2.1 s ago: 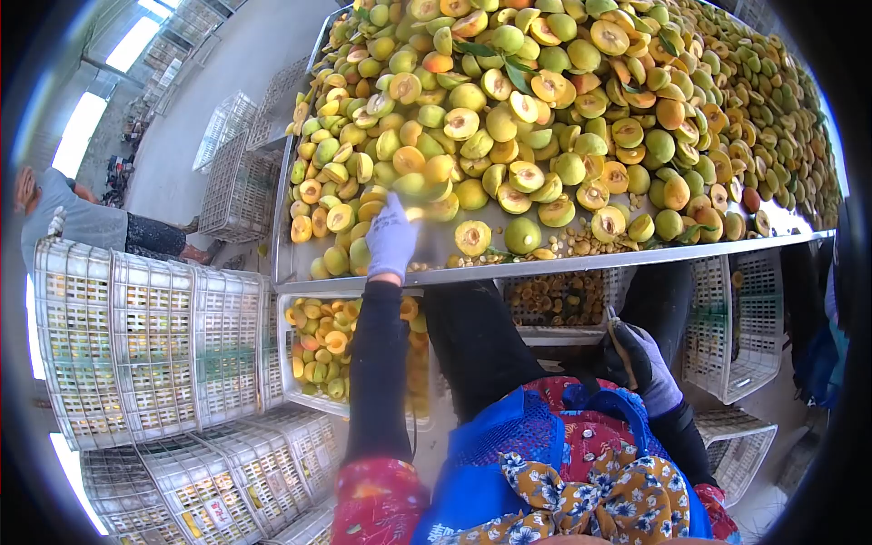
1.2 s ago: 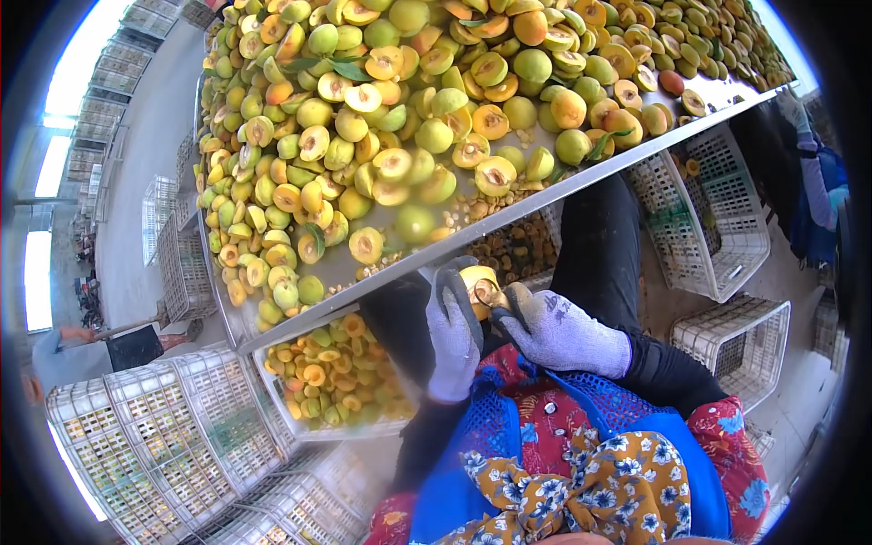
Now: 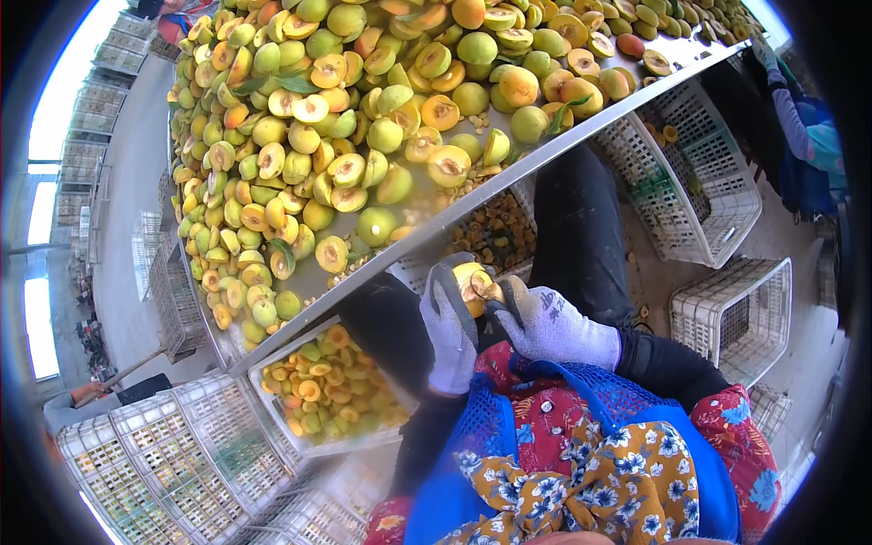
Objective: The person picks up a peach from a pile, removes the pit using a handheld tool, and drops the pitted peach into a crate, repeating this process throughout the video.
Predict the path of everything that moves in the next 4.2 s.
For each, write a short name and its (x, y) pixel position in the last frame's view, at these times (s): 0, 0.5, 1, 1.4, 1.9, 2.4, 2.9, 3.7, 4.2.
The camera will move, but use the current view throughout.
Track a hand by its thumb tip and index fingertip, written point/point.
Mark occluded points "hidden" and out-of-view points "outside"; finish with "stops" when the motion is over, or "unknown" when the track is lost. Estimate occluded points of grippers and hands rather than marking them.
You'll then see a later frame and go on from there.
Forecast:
wooden-handled pitting tool: (495, 292) (497, 310) (507, 307) (509, 300) (514, 306) (532, 323) (512, 295) (466, 263) (463, 271)
peach half: (471, 286) (478, 300) (492, 293) (498, 286) (496, 291) (507, 291) (489, 266) hidden hidden
peach half: (332, 253) (332, 253) (332, 253) (332, 253) (332, 253) (332, 253) (332, 253) (350, 244) (444, 264)
left hand: (442, 270)/(466, 261) (446, 289)/(466, 278) (470, 286)/(482, 275) (474, 277)/(487, 267) (473, 288)/(482, 270) (487, 286)/(504, 273) (457, 257)/(487, 245) (353, 245)/(322, 228) (405, 241)/(444, 235)
right hand: (493, 318)/(510, 298) (497, 329)/(510, 315) (507, 326)/(513, 345) (510, 319)/(519, 308) (510, 321)/(514, 329) (525, 305)/(526, 335) (512, 277)/(514, 313) (468, 274)/(467, 282) (468, 294)/(479, 272)

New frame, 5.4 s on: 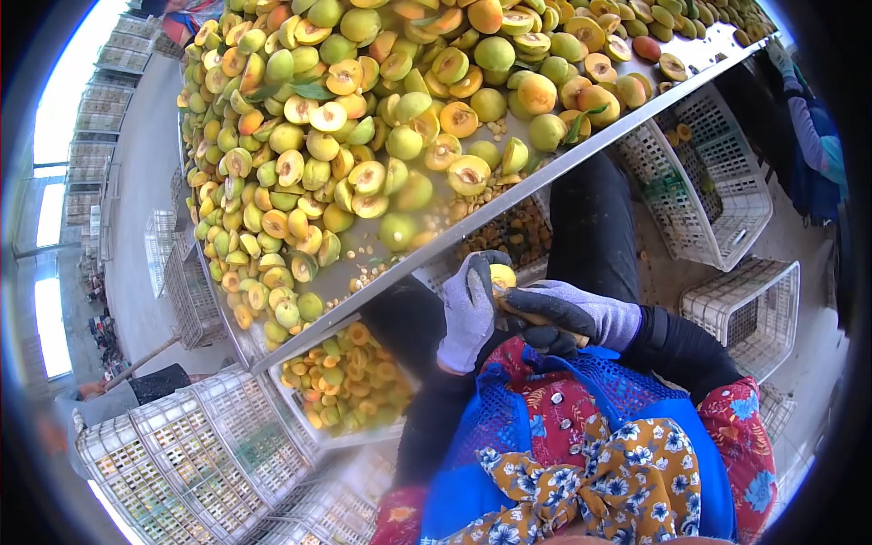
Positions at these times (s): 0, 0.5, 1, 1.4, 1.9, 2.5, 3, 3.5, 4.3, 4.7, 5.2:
wooden-handled pitting tool: (526, 315) (545, 284) (538, 291) (507, 280) (511, 294) (543, 320) (543, 320) (555, 315) (550, 256) (513, 280) (521, 238)
peach half: (500, 279) (469, 283) hidden hidden hidden hidden hidden hidden hidden hidden hidden
peach half: (398, 230) (398, 230) (401, 220) (450, 260) (492, 281) (505, 279) (512, 281) (519, 286) (498, 268) (496, 277) hidden
left hand: (478, 260)/(502, 262) (430, 271)/(450, 260) (405, 223)/(377, 216) (413, 248)/(449, 232) (464, 262)/(483, 256) (481, 269)/(494, 262) (485, 270)/(498, 266) (492, 274)/(512, 265) (468, 261)/(498, 249) (491, 282)/(504, 266) (332, 283)/(298, 277)
right hand: (511, 291)/(515, 325) (541, 262)/(539, 295) (530, 269)/(530, 299) (510, 300)/(516, 283) (513, 321)/(520, 304) (533, 307)/(531, 328) (530, 301)/(533, 336) (542, 295)/(556, 321) (538, 282)/(536, 270) (510, 302)/(509, 281) (519, 254)/(530, 237)

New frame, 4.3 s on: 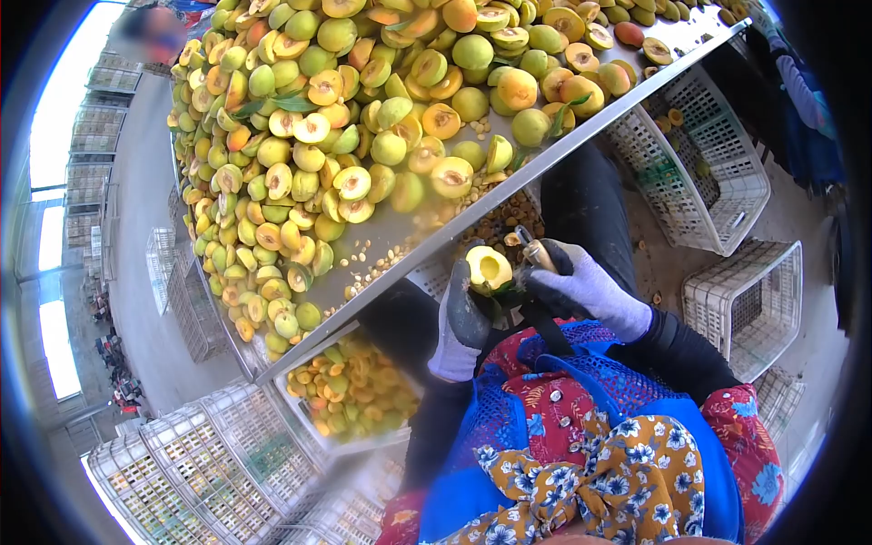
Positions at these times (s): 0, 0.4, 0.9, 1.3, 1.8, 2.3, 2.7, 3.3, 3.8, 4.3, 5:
wooden-handled pitting tool: (537, 253) (501, 280) (509, 236) (514, 252) (477, 283) (520, 312) (539, 302) (513, 272) (521, 290) (492, 275) (490, 277)
peach half: (352, 184) (352, 184) (352, 184) (363, 190) (454, 276) (488, 281) (506, 271) hidden hidden hidden hidden
peach half: (356, 210) (356, 210) (356, 210) (356, 210) (356, 210) (356, 210) (356, 210) (356, 210) (362, 255) (427, 248) (437, 264)
left hand: (456, 263)/(486, 249) (478, 283)/(493, 266) (324, 293)/(291, 288) (375, 196)/(338, 187) (424, 264)/(448, 252) (465, 268)/(485, 259) (492, 261)/(500, 252) (320, 325)/(293, 327) (382, 255)/(348, 245) (384, 234)/(416, 224) (443, 265)/(433, 244)
right hand: (525, 280)/(524, 268) (498, 302)/(497, 280) (508, 252)/(519, 235) (513, 269)/(522, 252) (485, 313)/(496, 282) (507, 287)/(519, 321) (525, 278)/(534, 311) (500, 261)/(515, 286) (515, 290)/(525, 311) (498, 304)/(497, 287) (491, 299)/(499, 284)

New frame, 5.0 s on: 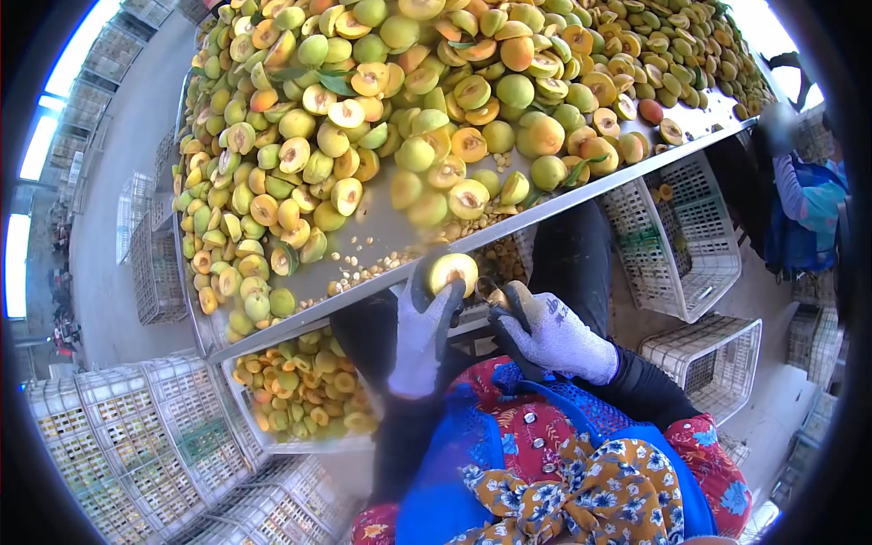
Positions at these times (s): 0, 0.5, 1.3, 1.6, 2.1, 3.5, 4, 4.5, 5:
wooden-handled pitting tool: (499, 297) (481, 300) (510, 329) (512, 334) (530, 299) (499, 295) (523, 311) (546, 326) (535, 335)
peach half: (452, 275) (453, 291) (481, 299) (490, 301) hidden hidden hidden hidden hidden
peach half: (426, 208) (426, 208) (426, 208) (426, 208) (426, 208) (479, 274) (496, 282) (504, 284) (518, 303)
left hand: (457, 277)/(447, 256) (429, 275)/(455, 272) (459, 278)/(479, 280) (480, 283)/(503, 285) (333, 333)/(312, 324) (456, 263)/(471, 253) (490, 269)/(492, 267) (500, 280)/(503, 266) (540, 312)/(530, 287)
right hand: (497, 318)/(505, 305) (481, 322)/(495, 302) (498, 307)/(499, 338) (503, 307)/(497, 335) (523, 278)/(517, 304) (494, 307)/(489, 310) (518, 328)/(503, 323) (540, 314)/(512, 328) (522, 317)/(526, 343)

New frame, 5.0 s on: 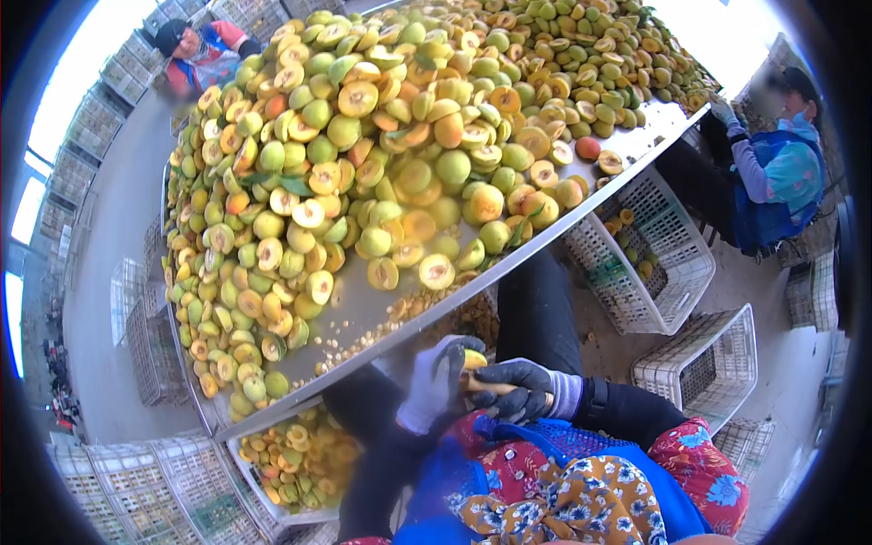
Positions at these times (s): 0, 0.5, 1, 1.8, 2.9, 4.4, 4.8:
wooden-handled pitting tool: (493, 387) (475, 342) (478, 353) (473, 355) (464, 373) (481, 392) (490, 398)
peach half: (471, 362) (342, 381) hidden hidden hidden hidden hidden
peach half: (383, 274) (383, 274) (395, 274) (441, 348) (449, 361) (455, 370) (467, 376)
left hand: (487, 368)/(479, 347) (324, 368)/(328, 368) (393, 274)/(375, 265) (427, 342)/(434, 331) (425, 354)/(440, 347) (443, 365)/(457, 355) (452, 368)/(472, 364)
right hand: (479, 373)/(485, 395) (471, 323)/(466, 350) (473, 334)/(461, 355) (476, 358)/(472, 374) (462, 385)/(475, 378) (472, 372)/(478, 397) (479, 375)/(478, 402)

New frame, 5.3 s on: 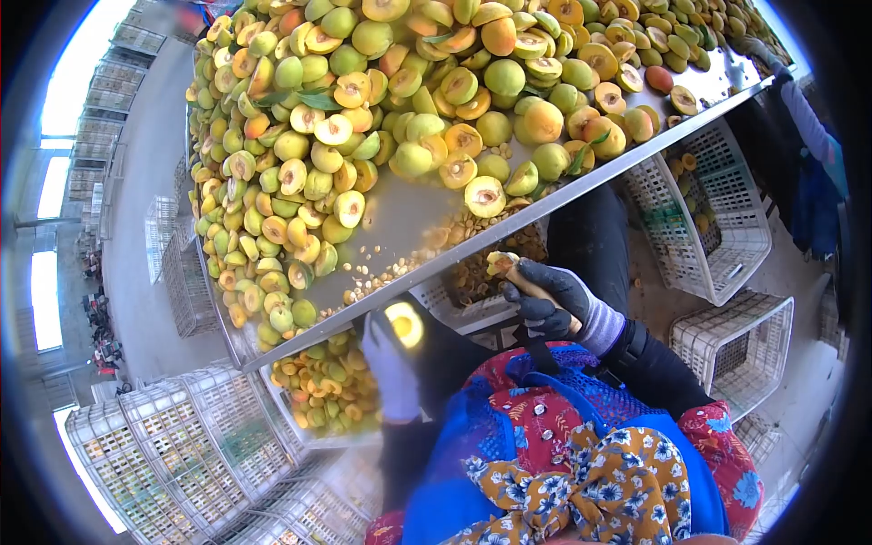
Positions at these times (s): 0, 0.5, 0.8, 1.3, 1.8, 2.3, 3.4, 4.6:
wooden-handled pitting tool: (530, 287) (540, 309) (543, 305) (500, 308) (495, 325) (496, 323) (499, 324) (511, 308)
peach half: (485, 196) (494, 190) (455, 225) (477, 301) (481, 313) (483, 312) (483, 311) hidden
left hand: (395, 321)/(369, 309) (495, 195)/(462, 173) (464, 224)/(445, 202) (447, 286)/(475, 277) (456, 303)/(470, 295) (459, 298)/(476, 291) (467, 302)/(482, 286) (331, 341)/(313, 336)
right hand: (525, 264)/(505, 287) (530, 284)/(518, 299) (542, 283)/(511, 285) (505, 323)/(513, 307) (494, 340)/(510, 333) (502, 339)/(516, 330) (493, 327)/(490, 349) (505, 280)/(496, 316)

